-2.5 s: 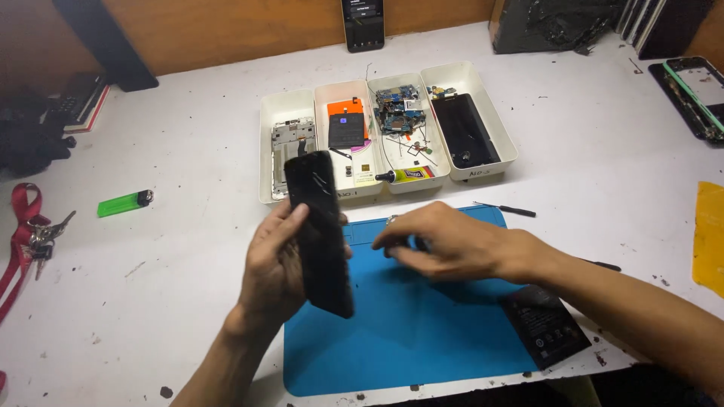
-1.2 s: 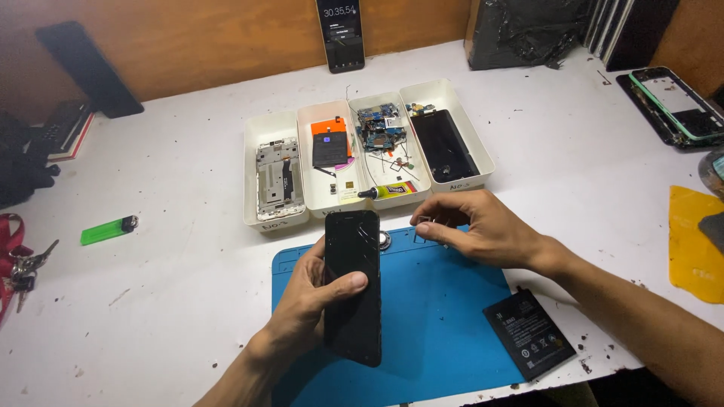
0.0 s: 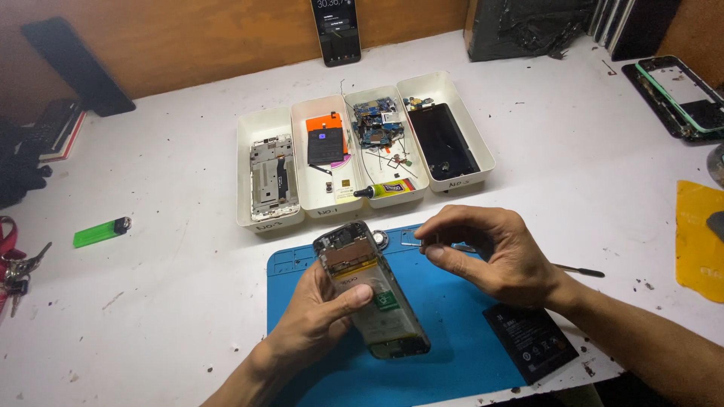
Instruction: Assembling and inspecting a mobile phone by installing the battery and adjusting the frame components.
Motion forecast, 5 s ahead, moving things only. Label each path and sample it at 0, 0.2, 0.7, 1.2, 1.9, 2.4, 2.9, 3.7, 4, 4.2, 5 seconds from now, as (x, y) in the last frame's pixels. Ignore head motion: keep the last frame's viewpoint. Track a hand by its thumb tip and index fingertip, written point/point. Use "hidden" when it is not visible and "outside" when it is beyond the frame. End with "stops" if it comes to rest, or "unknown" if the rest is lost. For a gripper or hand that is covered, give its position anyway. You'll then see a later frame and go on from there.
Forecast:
black smartphone with exposed back: (371, 291) (372, 296) (380, 311) (358, 306) (373, 325) (378, 321) (378, 321) (381, 320) (384, 328) (386, 336) (381, 322)
small metal SIM tray: (415, 242) (416, 243) (413, 259) (418, 246) (388, 263) (376, 261) (373, 265) (372, 276) (373, 277) stops
left hand: (369, 291)/(371, 258) (373, 295)/(383, 274) (373, 297)/(379, 264) (360, 293)/(366, 267) (382, 317)/(370, 232) (384, 309)/(367, 231) stops
right hand: (430, 257)/(417, 237) (428, 257)/(418, 235) (423, 269)/(412, 232) (432, 250)/(424, 238) (403, 274)/(388, 249) (384, 273)/(376, 249) (383, 278)/(374, 254) (378, 293)/(362, 258) (367, 301)/(354, 270) (375, 301)/(353, 275) (381, 280)/(372, 269)

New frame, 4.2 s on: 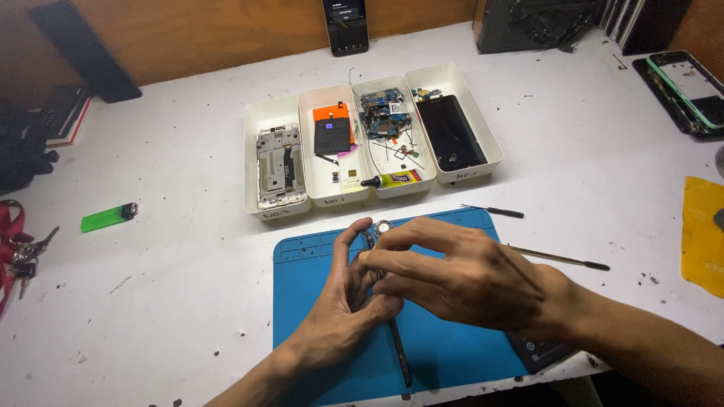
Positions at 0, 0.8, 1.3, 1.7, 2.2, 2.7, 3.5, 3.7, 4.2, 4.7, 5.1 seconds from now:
black smartphone with exposed back: (393, 322) (388, 309) (387, 309) (385, 307) (384, 303) stops
small metal SIM tray: (383, 264) (385, 268) (378, 279) (395, 255) (486, 273) (489, 279) (312, 51) (322, 76) (353, 148) (391, 237) (408, 245)
black phone battery: (541, 349) (541, 349) (541, 349) (541, 349) (541, 349) (534, 329) (330, 118) (322, 118) (333, 131) stops
left hand: (395, 295)/(374, 219) (395, 295)/(374, 220) (393, 294)/(375, 218) (395, 297)/(372, 220) (396, 292)/(368, 218) (395, 292)/(367, 218) (393, 288)/(365, 218) (396, 287)/(368, 219) (395, 287)/(369, 219) (395, 284)/(365, 219) (391, 279)/(365, 220)
right hand: (383, 287)/(363, 260) (390, 266)/(381, 255) (399, 275)/(381, 263) (406, 259)/(396, 245) (550, 368)/(496, 263) (550, 362)/(494, 273) (326, 107)/(320, 54) (315, 109)/(311, 64) (338, 112)/(322, 82) (403, 255)/(388, 214) (418, 260)/(407, 244)

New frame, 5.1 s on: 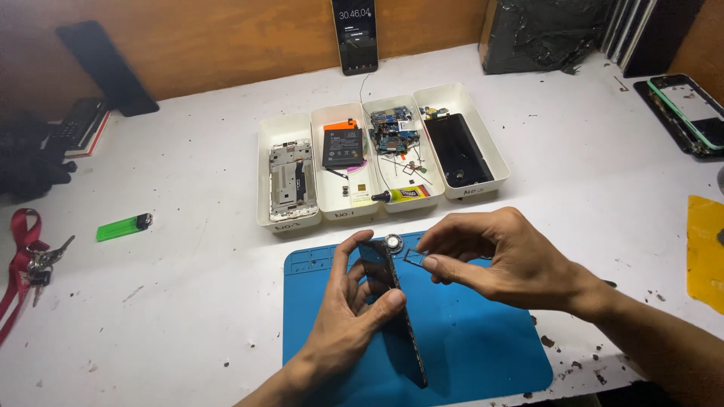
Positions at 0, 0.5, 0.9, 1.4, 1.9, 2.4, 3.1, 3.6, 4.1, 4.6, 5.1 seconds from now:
black smartphone with exposed back: (393, 310) (386, 308) (386, 309) (388, 310) (386, 312) (381, 303) stops
small metal SIM tray: (417, 258) (414, 264) (413, 262) (417, 272) (421, 276) (413, 265) (417, 263) (427, 257) (430, 267) (408, 259) (411, 257)
left hand: (400, 291)/(374, 233) (410, 297)/(367, 234) (411, 299)/(367, 235) (418, 304)/(370, 240) (422, 309)/(369, 246) (412, 298)/(356, 238) (409, 294)/(350, 235) stops
right hand: (427, 273)/(416, 257) (421, 264)/(417, 260) (419, 265)/(416, 256) (422, 278)/(418, 271) (426, 278)/(420, 277) (432, 280)/(419, 259) (439, 261)/(413, 243) (446, 264)/(437, 249) (436, 272)/(447, 257) (422, 265)/(406, 255) (421, 257)/(402, 245)

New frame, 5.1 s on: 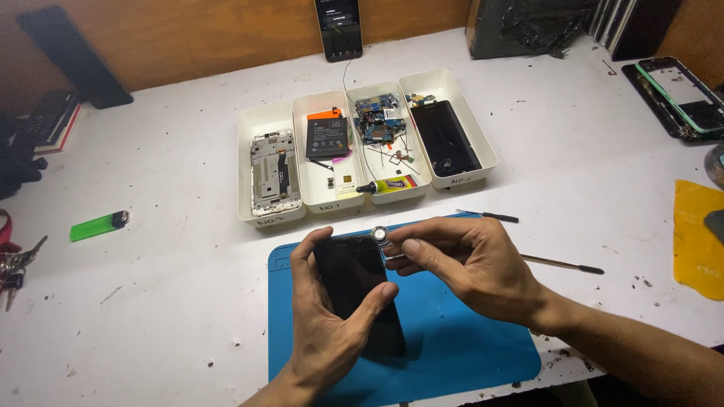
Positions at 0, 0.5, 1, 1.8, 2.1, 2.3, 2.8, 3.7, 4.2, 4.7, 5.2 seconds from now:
black smartphone with exposed back: (360, 295) (360, 295) (363, 298) (364, 301) (364, 301) (365, 301) (361, 308) (348, 327) (344, 330) (345, 329) (349, 333)
small metal SIM tray: (394, 251) (391, 255) (397, 263) (396, 266) (393, 266) hidden hidden hidden hidden hidden hidden
long metal pry tool: (540, 260) (540, 260) (540, 260) (540, 260) (540, 260) (540, 260) (540, 260) (447, 272) (400, 309) (401, 311) (408, 316)
left hand: (390, 286)/(332, 230) (391, 285)/(331, 232) (396, 293)/(335, 234) (400, 298)/(337, 235) (400, 298)/(338, 236) (402, 300)/(340, 238) (380, 304)/(344, 230) (340, 310)/(368, 237) (340, 309)/(380, 244) (347, 296)/(389, 248) (351, 304)/(391, 250)
right hand: (404, 251)/(385, 239) (403, 259)/(386, 243) (407, 275)/(378, 243) (406, 265)/(385, 255) (399, 267)/(387, 258) (396, 267)/(388, 259) (494, 220)/(484, 189) (440, 287)/(434, 278) (379, 269)/(346, 277) (384, 267)/(347, 273) (389, 273)/(356, 271)

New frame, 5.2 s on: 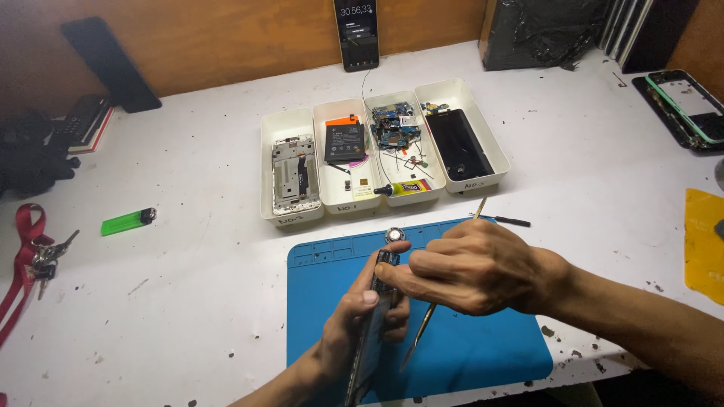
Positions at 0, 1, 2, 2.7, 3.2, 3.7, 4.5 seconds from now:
black smartphone with exposed back: (371, 324) (406, 303) (413, 295) (418, 292) (414, 295) (418, 306) (419, 312)
long metal pry tool: (434, 302) (576, 257) (592, 260) stops
left hand: (375, 296)/(410, 248) (401, 280)/(395, 243) (372, 259)/(376, 229) (416, 297)/(400, 308) (415, 299)/(397, 245) (400, 297)/(389, 247) (407, 314)/(390, 248)
right hand: (411, 267)/(381, 265) (555, 273)/(547, 236) (424, 308)/(424, 305) (426, 307)/(451, 308) (435, 288)/(420, 231) (432, 302)/(408, 239) (432, 311)/(416, 238)

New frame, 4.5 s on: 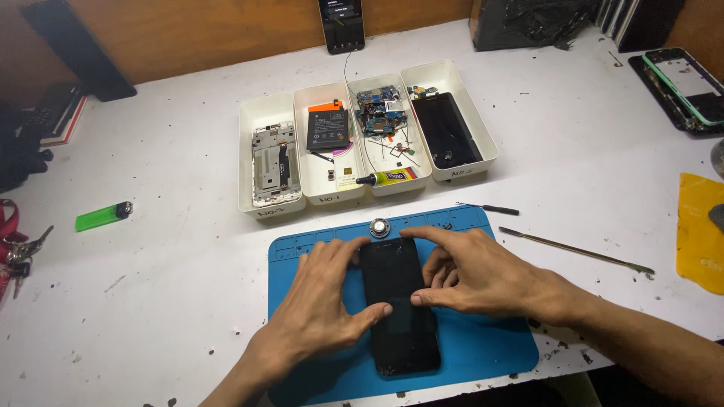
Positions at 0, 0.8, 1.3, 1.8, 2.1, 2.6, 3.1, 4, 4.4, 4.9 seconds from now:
left hand: (388, 309)/(372, 240) (390, 315)/(372, 247) (409, 354)/(394, 282) (416, 373)/(405, 345) (415, 379)/(410, 341) (434, 386)/(441, 349) (437, 384)/(440, 351) (423, 380)/(382, 344) (427, 381)/(378, 350) (436, 384)/(403, 341)
right hand: (414, 305)/(398, 230) (411, 304)/(396, 242) (435, 260)/(427, 248) (407, 263)/(400, 236) (404, 249)/(387, 238) (392, 247)/(388, 250) (394, 247)/(388, 249) (390, 261)/(368, 238) (385, 267)/(364, 226) (391, 264)/(380, 249)

